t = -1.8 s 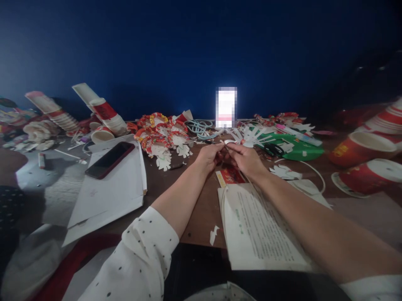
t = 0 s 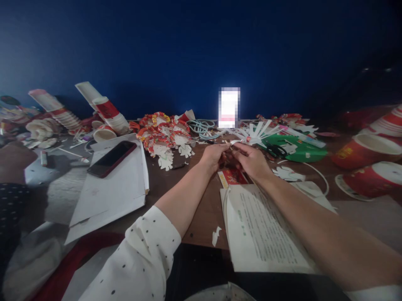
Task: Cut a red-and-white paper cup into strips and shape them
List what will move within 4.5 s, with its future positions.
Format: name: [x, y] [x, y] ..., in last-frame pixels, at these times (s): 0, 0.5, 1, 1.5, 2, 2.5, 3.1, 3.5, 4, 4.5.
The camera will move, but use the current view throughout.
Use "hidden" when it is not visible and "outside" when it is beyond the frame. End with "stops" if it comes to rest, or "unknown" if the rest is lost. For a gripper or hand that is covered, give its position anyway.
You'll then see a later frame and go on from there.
red-and-white paper cup cut into strips: [254, 138] [251, 133] [256, 137] [254, 137] [246, 127] [243, 129] [233, 133] [226, 142] [232, 131] [227, 137]

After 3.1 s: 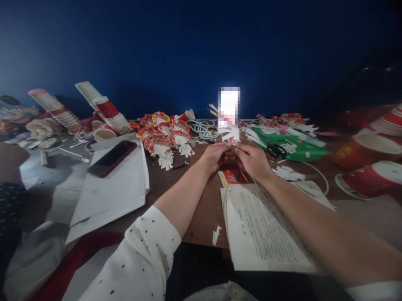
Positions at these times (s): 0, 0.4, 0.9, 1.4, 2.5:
red-and-white paper cup cut into strips: [232, 132] [225, 141] [232, 131] [227, 137] [224, 137]

